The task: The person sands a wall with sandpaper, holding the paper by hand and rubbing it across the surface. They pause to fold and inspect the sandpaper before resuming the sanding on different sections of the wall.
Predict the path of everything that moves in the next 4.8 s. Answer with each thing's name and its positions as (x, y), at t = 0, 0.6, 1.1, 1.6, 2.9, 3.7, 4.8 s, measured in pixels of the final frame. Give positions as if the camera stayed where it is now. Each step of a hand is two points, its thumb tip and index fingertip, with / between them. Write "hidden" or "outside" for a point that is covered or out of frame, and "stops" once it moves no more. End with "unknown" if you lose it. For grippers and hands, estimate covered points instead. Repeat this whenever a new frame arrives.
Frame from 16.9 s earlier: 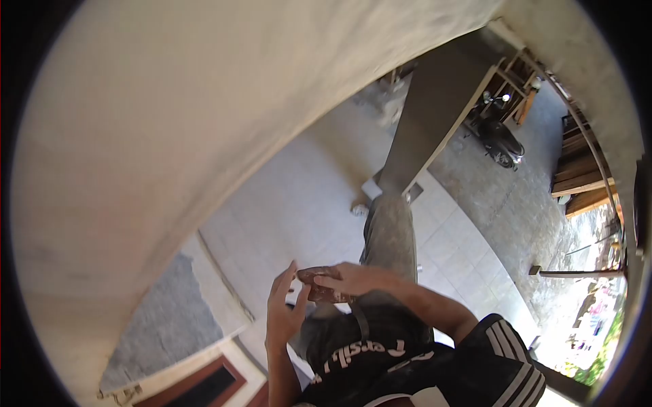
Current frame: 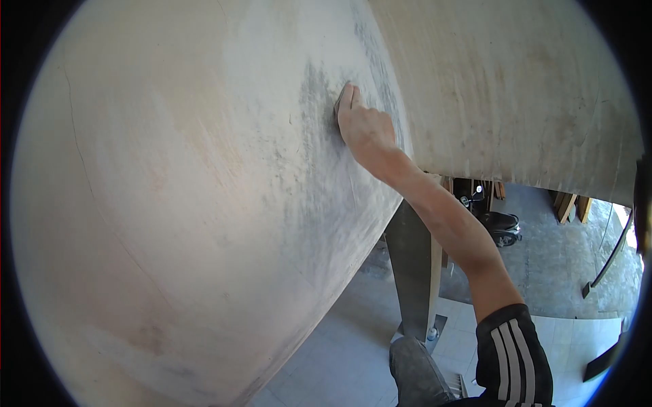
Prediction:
folded reddish-brown sandpaper: hidden (361, 305) outside outside outside outside outside

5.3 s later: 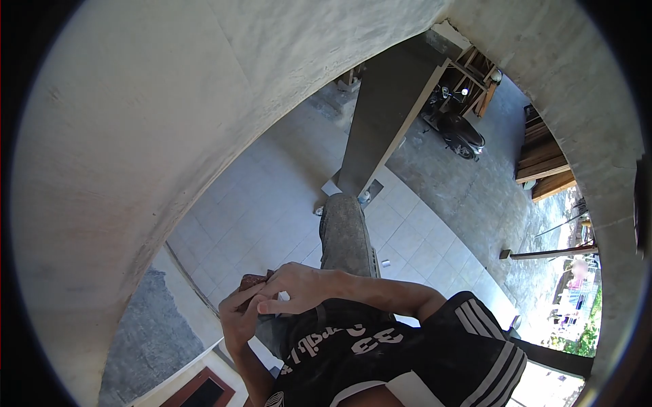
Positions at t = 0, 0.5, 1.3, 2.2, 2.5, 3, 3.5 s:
folded reddish-brown sandpaper: (254, 289) (250, 292) (253, 289) outside outside outside hidden
left hand: (261, 295)/(262, 282) (250, 292)/(250, 283) (250, 295)/(244, 280) (137, 324)/(117, 312) (125, 315)/(103, 297) stops
right hand: (261, 310)/(270, 306) (261, 272)/(280, 285) (266, 292)/(260, 267) outside outside outside outside

